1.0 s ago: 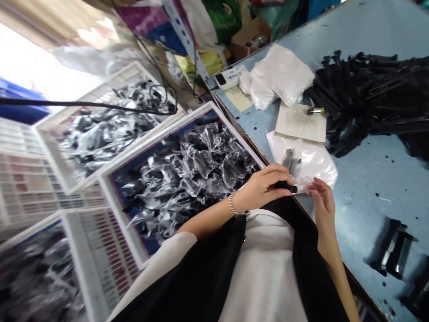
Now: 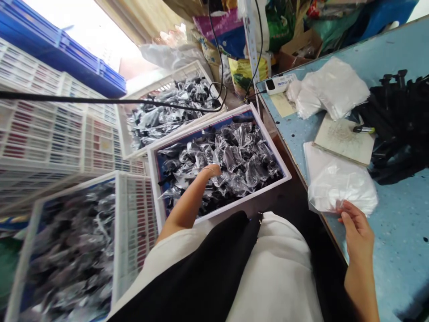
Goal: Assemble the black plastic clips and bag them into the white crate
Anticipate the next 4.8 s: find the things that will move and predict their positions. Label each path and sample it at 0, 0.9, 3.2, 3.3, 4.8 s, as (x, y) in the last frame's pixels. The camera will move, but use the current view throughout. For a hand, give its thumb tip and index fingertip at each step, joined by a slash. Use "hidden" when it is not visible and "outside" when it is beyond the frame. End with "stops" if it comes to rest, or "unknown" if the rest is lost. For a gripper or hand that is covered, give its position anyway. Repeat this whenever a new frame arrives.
left hand: (232, 171)/(229, 168) (332, 193)/(326, 198) unknown
right hand: (343, 212)/(344, 202) (393, 284)/(423, 285) (348, 233)/(345, 230) (349, 233)/(346, 231) outside

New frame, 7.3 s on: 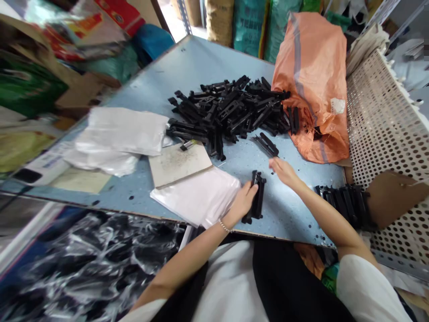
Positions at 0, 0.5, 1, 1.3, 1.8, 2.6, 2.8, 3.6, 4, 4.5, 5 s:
black plastic clip pair: (255, 197) (279, 221) stops
black plastic clip pair: (265, 146) (249, 161) (253, 177) (253, 185) (249, 177) (260, 202) (261, 202) (270, 202) stops
black plastic clip pair: hidden hidden hidden hidden hidden hidden hidden (256, 186) (247, 178) (264, 199) (261, 203)
left hand: (262, 188)/(262, 188) (256, 160)/(253, 158) (261, 175)/(258, 176) (262, 177)/(260, 183) (256, 169)/(256, 173) (263, 190)/(262, 186) (265, 196)/(269, 194) (256, 180)/(254, 171) (246, 165)/(244, 165) (259, 194)/(260, 182) (247, 158)/(252, 158)
right hand: (270, 159)/(269, 166) (261, 168)/(258, 167) (266, 166)/(262, 177) (251, 210)/(257, 203) (249, 200)/(257, 198) (236, 157)/(240, 163) (209, 144)/(220, 144) (262, 172)/(266, 176) (247, 204)/(254, 205) (241, 131)/(242, 133) (256, 174)/(256, 180)

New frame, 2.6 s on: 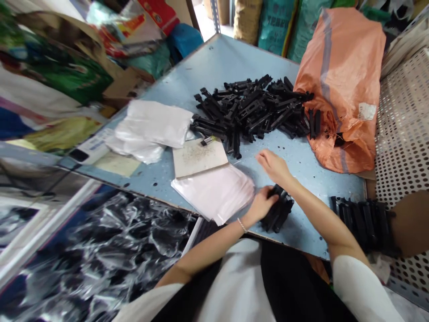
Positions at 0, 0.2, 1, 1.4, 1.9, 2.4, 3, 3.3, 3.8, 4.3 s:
black plastic clip pair: (272, 207) (274, 207) (288, 211) stops
black plastic clip pair: hidden hidden (271, 191) (262, 181) (276, 204) stops
black plastic clip pair: hidden hidden hidden hidden hidden (262, 168) (267, 192) (260, 184) (266, 205) (265, 202)
black plastic clip pair: hidden hidden hidden hidden hidden (244, 152) (244, 152) (244, 152) (245, 153) (257, 189)
left hand: (276, 194)/(275, 189) (277, 200)/(281, 198) (273, 185)/(270, 174) (263, 168)/(260, 166) (271, 197)/(273, 185) (265, 161)/(269, 160) (278, 182)/(274, 184) (266, 173)/(264, 173) (265, 194)/(262, 183) (262, 178)/(265, 180)
right hand: (253, 157)/(256, 164) (228, 142)/(238, 143) (279, 177)/(282, 180) (259, 207)/(265, 208) (260, 131)/(260, 134) (272, 178)/(270, 183) (280, 179)/(279, 180) (261, 207)/(266, 207) (249, 154)/(251, 154) (270, 186)/(272, 185)

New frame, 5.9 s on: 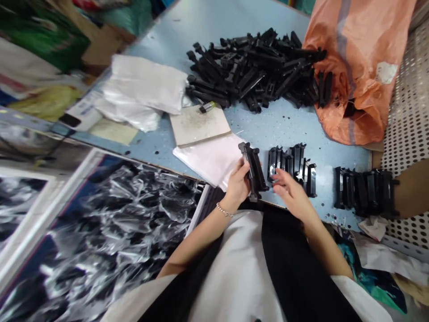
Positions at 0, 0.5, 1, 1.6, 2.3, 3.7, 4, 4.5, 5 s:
black plastic clip pair: (275, 165) (275, 165) (275, 165) (275, 165) (275, 165) (275, 165) (269, 165) (263, 166) (247, 160)
black plastic clip pair: (253, 170) (260, 160) (244, 151) (220, 138) (225, 164) hidden hidden hidden hidden
left hand: (247, 161)/(250, 158) (233, 170)/(228, 163) (216, 160)/(214, 164) (214, 158)/(214, 159) (219, 182)/(233, 168) (172, 187)/(166, 181) (201, 181)/(201, 179) (220, 170)/(215, 172) (218, 167)/(223, 165)
right hand: (282, 180)/(281, 167) (260, 183)/(263, 175) (250, 170)/(247, 168) (232, 156)/(232, 155) (238, 170)/(232, 177) (237, 180)/(231, 173) (271, 171)/(278, 164) (262, 170)/(260, 166) (251, 169)/(251, 167)

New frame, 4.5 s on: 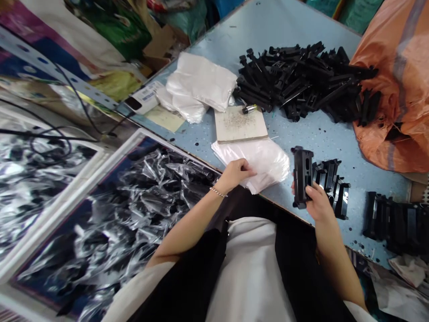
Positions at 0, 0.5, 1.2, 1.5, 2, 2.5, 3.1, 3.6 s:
black plastic clip pair: (320, 176) (320, 176) (320, 176) (320, 176) (320, 176) (317, 181) (288, 172) (269, 191)
black plastic clip pair: (302, 177) (288, 169) (278, 172) (259, 168) hidden hidden hidden hidden
clear plastic bag: (255, 164) (255, 163) (276, 169) (261, 167) hidden hidden hidden hidden
left hand: (255, 173)/(250, 174) (254, 169)/(258, 168) (264, 199)/(278, 185) (257, 196)/(262, 184) (213, 203)/(218, 198) (233, 199)/(237, 200) (256, 168)/(257, 167) (246, 168)/(259, 156)
right hand: (300, 181)/(294, 176) (290, 178)/(287, 176) (284, 177)/(281, 175) (261, 199)/(255, 192) (262, 196)/(258, 194) (308, 192)/(315, 181) (287, 188)/(281, 181) (284, 196)/(271, 199)

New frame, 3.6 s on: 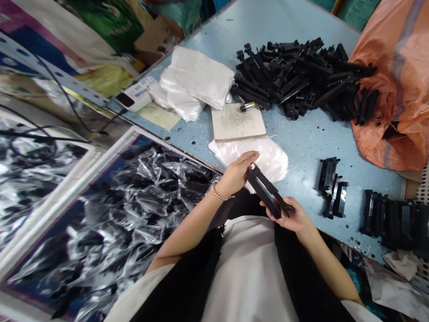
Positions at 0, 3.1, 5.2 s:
right hand: (283, 195)/(270, 198) (262, 188)/(256, 175) (261, 188)/(256, 174)

